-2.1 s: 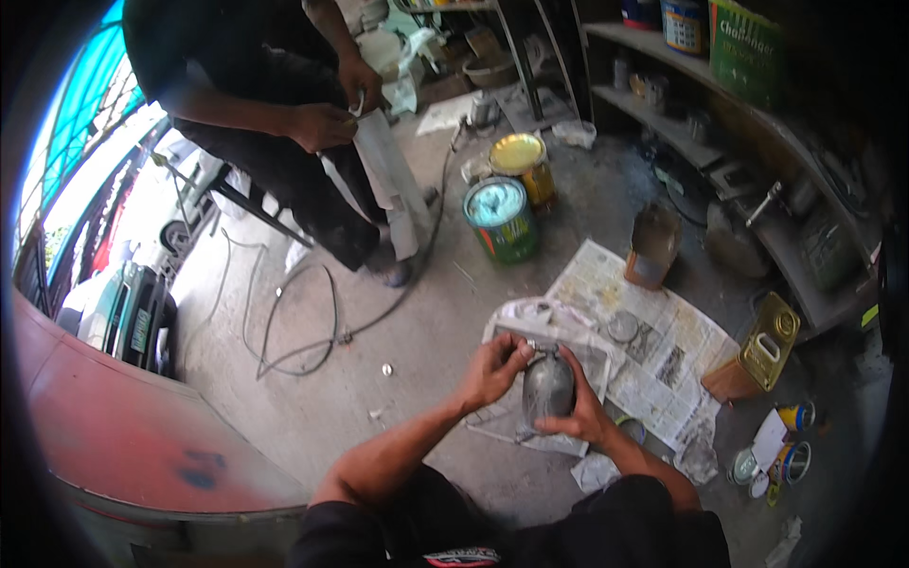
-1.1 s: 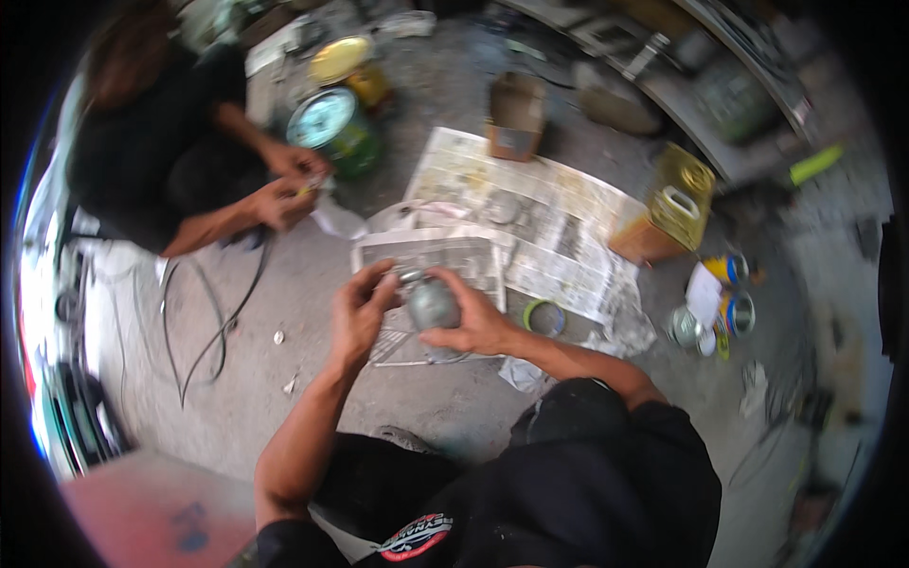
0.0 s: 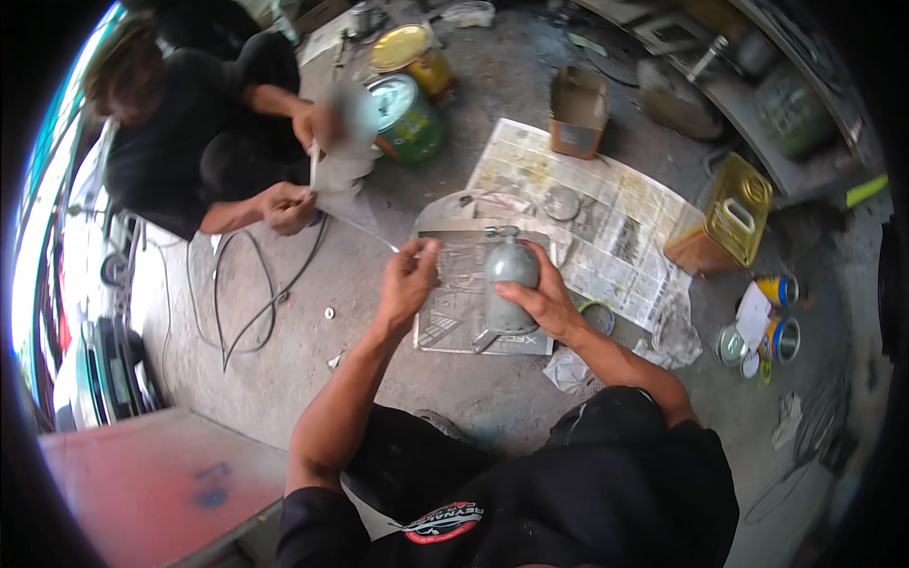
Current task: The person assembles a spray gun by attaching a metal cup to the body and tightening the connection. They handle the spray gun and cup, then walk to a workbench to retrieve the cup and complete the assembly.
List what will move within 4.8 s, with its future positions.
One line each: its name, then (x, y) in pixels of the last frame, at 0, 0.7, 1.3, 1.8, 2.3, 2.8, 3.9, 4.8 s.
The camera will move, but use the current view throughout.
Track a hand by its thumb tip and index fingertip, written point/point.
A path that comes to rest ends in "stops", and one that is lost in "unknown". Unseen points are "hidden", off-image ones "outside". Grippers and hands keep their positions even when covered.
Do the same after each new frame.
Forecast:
metal spray gun cup: (511, 273) (489, 289) (517, 288) (526, 349) (474, 296) (478, 289) (471, 332) (458, 343)
small yellow and blue can: (775, 291) (775, 291) (775, 291) (775, 291) (779, 287) (794, 299) (570, 67) (499, 56)
left hand: (436, 247)/(442, 250) (462, 267)/(459, 255) (470, 254)/(464, 256) (533, 316)/(539, 311) (472, 253)/(476, 260) (471, 245)/(480, 255) (490, 333)/(474, 284) (483, 349)/(469, 292)
right hand: (498, 290)/(508, 248) (479, 317)/(495, 256) (514, 296)/(502, 257) (565, 365)/(559, 303) (773, 286)/(799, 297) (781, 301)/(813, 301) (543, 54)/(582, 10) (460, 46)/outside

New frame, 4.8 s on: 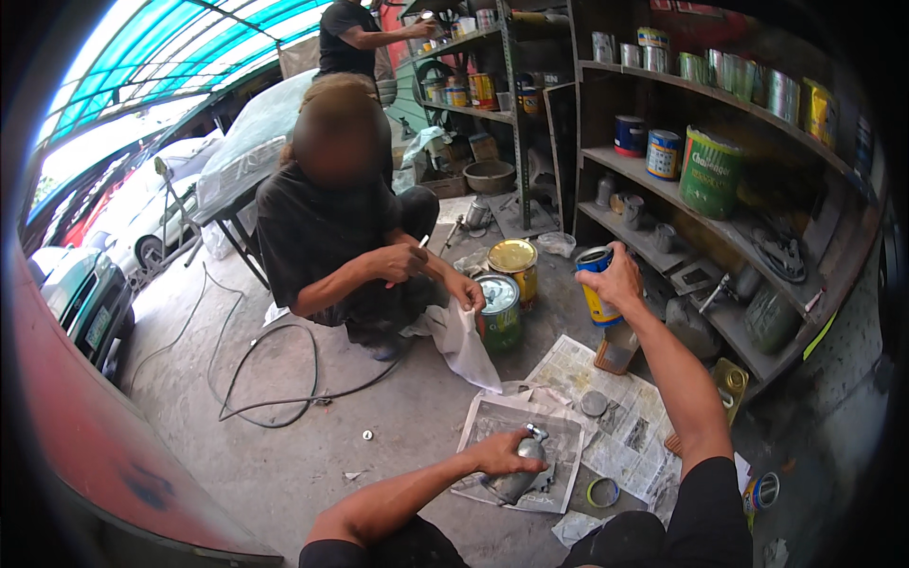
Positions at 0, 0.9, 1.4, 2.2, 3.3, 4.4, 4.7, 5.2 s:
metal spray gun cup: (521, 466) (535, 452) (539, 455) (529, 458) (517, 455) stops
small yellow and blue can: (598, 284) (782, 445) (765, 455) stops
left hand: (545, 467)/(536, 435) (530, 440)/(514, 428) (532, 443)/(516, 433) (526, 447)/(508, 427) (517, 452)/(497, 434) (528, 461)/(513, 438) (524, 464)/(512, 440) (522, 466)/(511, 431)
right hand: (588, 274)/(618, 243) (777, 441)/(800, 435) (771, 447)/(787, 450) (702, 530)/(703, 530) (780, 459)/(781, 469) (689, 497)/(690, 508) (660, 511)/(665, 517) (631, 516)/(637, 513)

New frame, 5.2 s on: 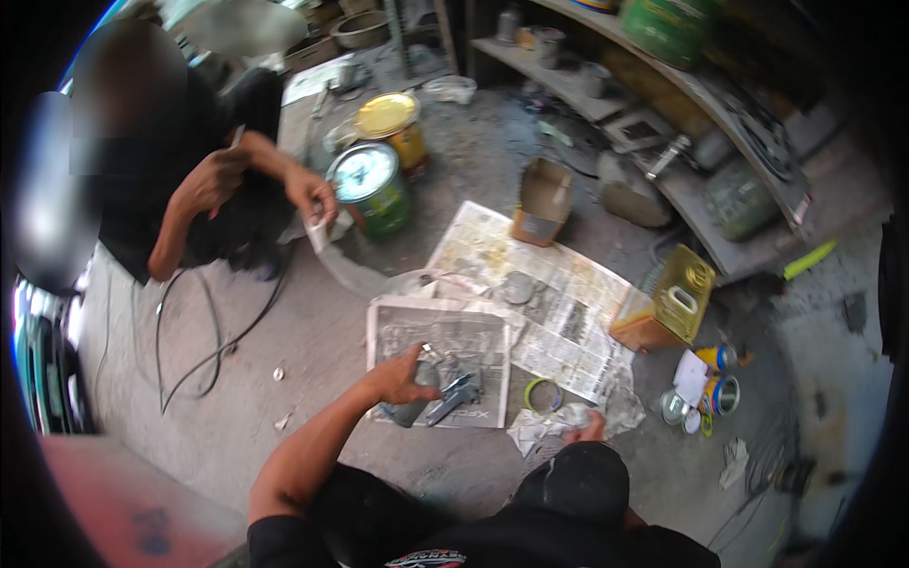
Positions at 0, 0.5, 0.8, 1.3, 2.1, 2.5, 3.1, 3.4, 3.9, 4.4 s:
white mesh cloth: (338, 258) (338, 258) (338, 258) (338, 258) (323, 294) (318, 283) (302, 291) (297, 295) (288, 316) (276, 318)
left hand: (435, 397)/(414, 348) (438, 390)/(416, 342) (459, 377)/(423, 340) (424, 383)/(398, 352) (304, 270)/(300, 271) (277, 271)/(277, 271) (261, 295)/(259, 295) (256, 299)/(255, 298) (237, 338)/(237, 334) (216, 356)/(225, 353)
right hand: (575, 424)/(582, 419) (541, 439)/(546, 436) (537, 444)/(540, 443) (531, 443)/(537, 444) (535, 411)/(542, 412) (427, 238)/(444, 232) (523, 278)/(530, 283) (503, 282)/(514, 283) stops

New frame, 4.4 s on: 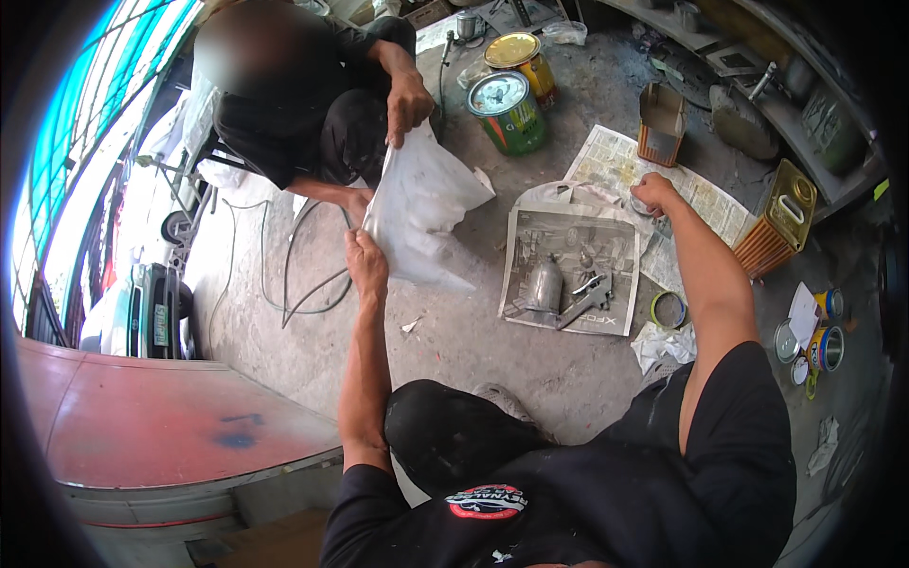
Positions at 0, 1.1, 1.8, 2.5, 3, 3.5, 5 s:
metal spray gun cup: (545, 287) (545, 287) (545, 287) (545, 287) (545, 287) (545, 287) (612, 177)
white mesh cloth: (422, 206) (414, 114) (420, 184) (424, 197) (418, 168) (525, 166) (525, 166)
left hand: (361, 230)/(369, 231) (368, 196)/(378, 200) (387, 349)/(391, 353) (405, 350)/(410, 357) (395, 326)/(401, 334) (434, 298)/(425, 304) (589, 313)/(583, 287)
right hand: (633, 188)/(644, 194) (636, 198)/(645, 202) (639, 195)/(649, 198) (635, 198)/(644, 203) (639, 200)/(646, 205) (610, 168)/(630, 183) (622, 137)/(620, 143)

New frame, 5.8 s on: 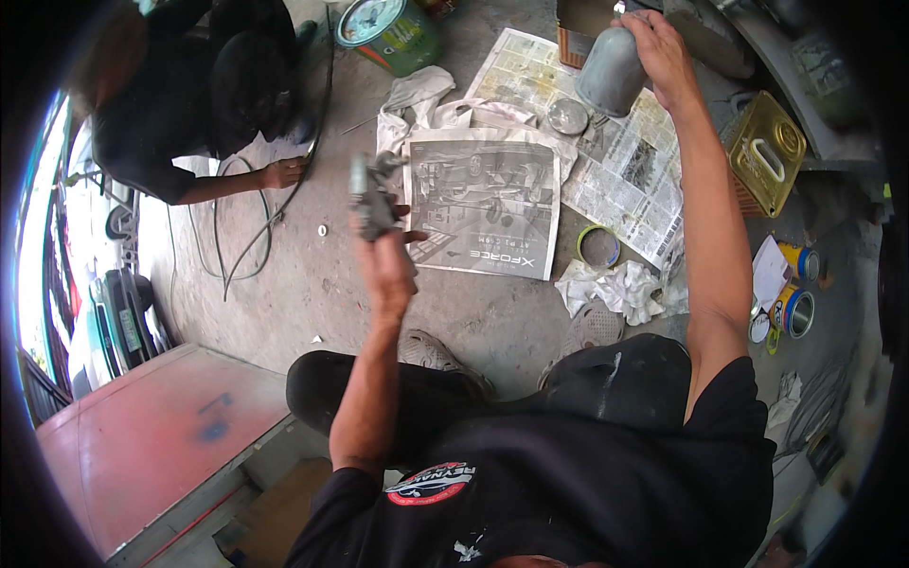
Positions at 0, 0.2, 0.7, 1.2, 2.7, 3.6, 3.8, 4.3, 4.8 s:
metal spray gun cup: (612, 71) (538, 130) (393, 188) (392, 188) (435, 218) (471, 224) (478, 234) (471, 213) (464, 204)
metal spray gun body: (372, 199) (340, 229) (315, 218) (330, 201) (364, 196) (395, 192) (389, 196) (395, 191) (378, 189)
left hand: (392, 225)/(375, 194) (296, 217)/(348, 186) (313, 239)/(292, 193) (355, 232)/(286, 194) (385, 225)/(326, 182) (408, 218)/(340, 174) (407, 219)/(338, 173) (405, 199)/(368, 172) (385, 193)/(399, 186)
right hand: (619, 16)/(613, 22) (505, 76)/(510, 74) (346, 170)/(339, 141) (345, 167)/(334, 143) (363, 146)/(363, 147) (393, 160)/(396, 148) (395, 150)/(401, 165) (411, 124)/(424, 129) (407, 143)/(406, 136)

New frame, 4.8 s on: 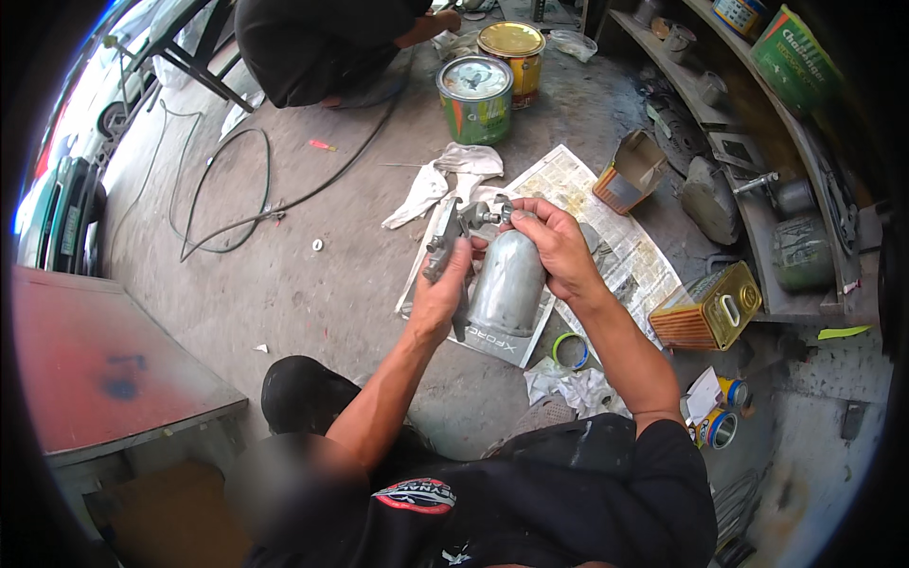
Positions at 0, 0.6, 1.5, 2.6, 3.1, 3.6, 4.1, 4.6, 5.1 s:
metal spray gun cup: (508, 283) (505, 270) (495, 296) (502, 284) (491, 316) (603, 345) (597, 362) (618, 377) (621, 379)
metal spray gun body: (446, 239) (449, 257) (454, 249) (469, 248) (465, 249) (498, 263) (562, 285) (594, 302) (604, 305)
left hand: (474, 248)/(475, 246) (435, 230)/(463, 229) (455, 242)/(463, 219) (483, 258)/(466, 218) (478, 250)/(468, 224) (510, 274)/(501, 238) (576, 311)/(558, 250) (608, 336)/(593, 267) (620, 338)/(602, 268)
right hand: (511, 218)/(503, 210) (499, 237)/(498, 219) (490, 236)/(488, 223) (503, 241)/(501, 234) (497, 235)/(493, 239) (616, 227)/(595, 246) (618, 297)/(611, 288) (644, 317)/(640, 301) (647, 322)/(644, 306)

